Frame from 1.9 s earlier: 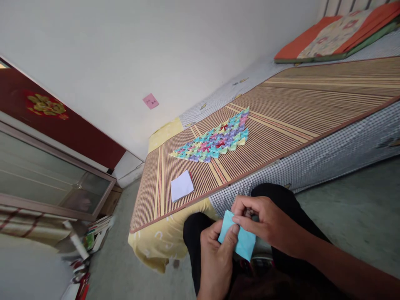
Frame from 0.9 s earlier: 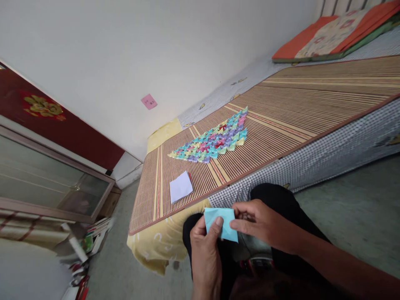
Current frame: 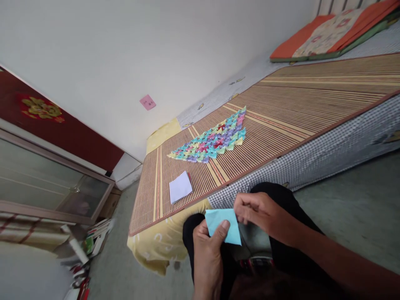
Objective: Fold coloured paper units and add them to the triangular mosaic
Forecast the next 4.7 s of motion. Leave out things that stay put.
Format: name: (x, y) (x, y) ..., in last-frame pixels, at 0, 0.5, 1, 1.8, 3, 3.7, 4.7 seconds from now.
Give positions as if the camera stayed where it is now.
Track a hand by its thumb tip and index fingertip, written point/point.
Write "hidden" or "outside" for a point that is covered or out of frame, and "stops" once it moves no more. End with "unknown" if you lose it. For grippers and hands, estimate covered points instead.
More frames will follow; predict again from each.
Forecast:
light blue paper sheet: (223, 226) (219, 216) (220, 218) (224, 213) (222, 209) (214, 210) (221, 211)
left hand: (228, 220)/(230, 220) (226, 218)/(226, 225) (232, 221)/(234, 224) (228, 217)/(231, 217) (221, 214)/(221, 206) (217, 212)/(215, 208) (218, 211)/(223, 209)
right hand: (230, 213)/(243, 223) (230, 228)/(234, 235) (235, 214)/(226, 218) (236, 209)/(225, 207) (238, 212)/(234, 220) (235, 203)/(236, 208) (233, 211)/(233, 212)

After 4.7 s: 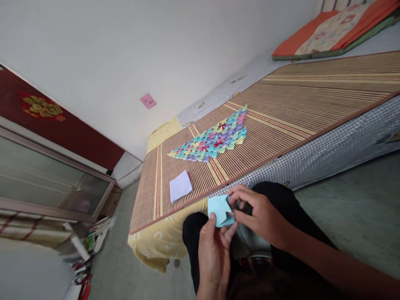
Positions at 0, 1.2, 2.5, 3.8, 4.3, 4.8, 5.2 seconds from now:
light blue paper sheet: (221, 211) (224, 214) (230, 223) (221, 215) (218, 216) (217, 217) (221, 219)
left hand: (218, 211)/(223, 208) (219, 210)/(224, 204) (224, 214)/(232, 221) (228, 225)/(220, 209) (222, 218)/(218, 211) (224, 216)/(217, 209) (229, 219)/(221, 210)
right hand: (233, 210)/(233, 211) (232, 213)/(229, 211) (233, 209)/(228, 208) (235, 215)/(230, 223) (235, 218)/(227, 224) (228, 210)/(232, 214) (230, 206)/(235, 213)

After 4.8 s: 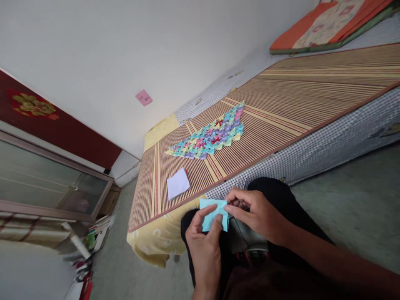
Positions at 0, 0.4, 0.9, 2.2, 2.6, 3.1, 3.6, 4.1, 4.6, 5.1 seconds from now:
light blue paper sheet: (214, 214) (217, 216) (221, 210) (186, 148) (183, 151) (181, 150) (180, 152) (198, 155) (190, 152) (189, 148)
left hand: (220, 213)/(214, 207) (225, 216)/(217, 207) (214, 217)/(195, 196) (179, 147)/(172, 144) (179, 150)/(185, 153) (166, 157)/(169, 159) (186, 154)/(182, 153) (193, 156)/(182, 145) (184, 153)/(186, 152) (177, 159)/(178, 153)
right hand: (224, 207)/(228, 211) (226, 203)/(231, 210) (227, 196)/(231, 205) (186, 141)/(189, 145) (185, 146)/(188, 149) (188, 138)/(193, 141) (188, 147)/(191, 150) (191, 146)/(193, 151) (195, 139)/(196, 142) (194, 139)/(195, 142)

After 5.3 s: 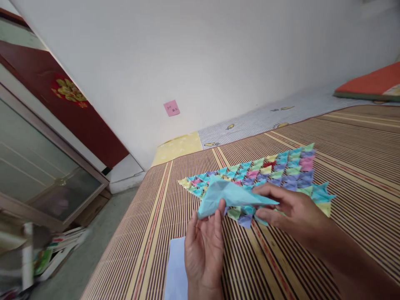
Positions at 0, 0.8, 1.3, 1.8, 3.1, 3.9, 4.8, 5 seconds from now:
light blue paper sheet: (230, 196) (238, 217) (246, 228) (249, 233) (218, 223) (216, 216) stops
left hand: (197, 213)/(207, 199) (233, 216)/(235, 235) (234, 216)/(225, 201) (244, 220)/(236, 213) (216, 212)/(205, 197) (221, 213)/(207, 196) (219, 211)/(215, 201) (220, 209)/(214, 200)
right hand: (252, 206)/(249, 199) (241, 206)/(257, 218) (243, 203)/(259, 215) (244, 203)/(259, 213) (244, 211)/(234, 204) (232, 212)/(241, 222) (234, 215)/(247, 224) (234, 215)/(247, 225)

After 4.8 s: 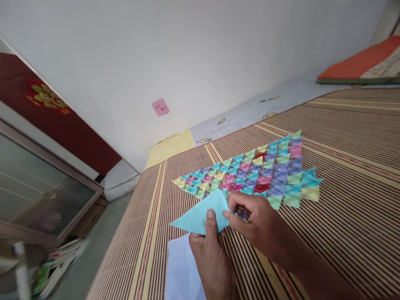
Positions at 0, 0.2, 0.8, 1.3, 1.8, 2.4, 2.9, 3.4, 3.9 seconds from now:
light blue paper sheet: (208, 214) (207, 215) (212, 217) (220, 201) (214, 199) (222, 201) (220, 207) (216, 213) (217, 215)
left hand: (211, 208)/(208, 199) (212, 207)/(207, 198) (221, 210)/(216, 200) (226, 210)/(222, 208) (207, 208)/(203, 210) (214, 215)/(217, 218) (210, 210)/(193, 199) (216, 210)/(211, 201) (223, 213)/(214, 200)
right hand: (226, 211)/(239, 219) (227, 211)/(240, 220) (226, 201)/(231, 200) (231, 191)/(238, 198) (228, 197)/(232, 202) (226, 201)/(233, 209) (224, 206)/(238, 213) (222, 206)/(230, 215) (224, 205)/(232, 212)

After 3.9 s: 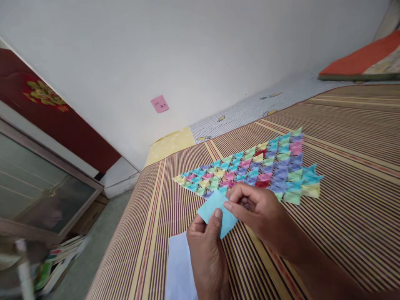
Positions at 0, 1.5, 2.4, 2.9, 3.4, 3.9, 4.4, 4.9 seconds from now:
light blue paper sheet: (218, 212) (228, 212) (224, 210) (225, 210) (227, 211) (220, 207) (213, 205) (212, 206)
left hand: (224, 209)/(214, 196) (235, 213)/(233, 205) (231, 212)/(227, 199) (232, 212)/(228, 201) (235, 212)/(231, 200) (229, 210)/(223, 203) (209, 208)/(208, 196) (216, 205)/(212, 201)
right hand: (225, 201)/(233, 208) (229, 199)/(235, 211) (233, 202)/(229, 198) (233, 201)/(226, 194) (234, 197)/(226, 197) (231, 209)/(229, 216) (231, 214)/(225, 220) (229, 199)/(230, 196)

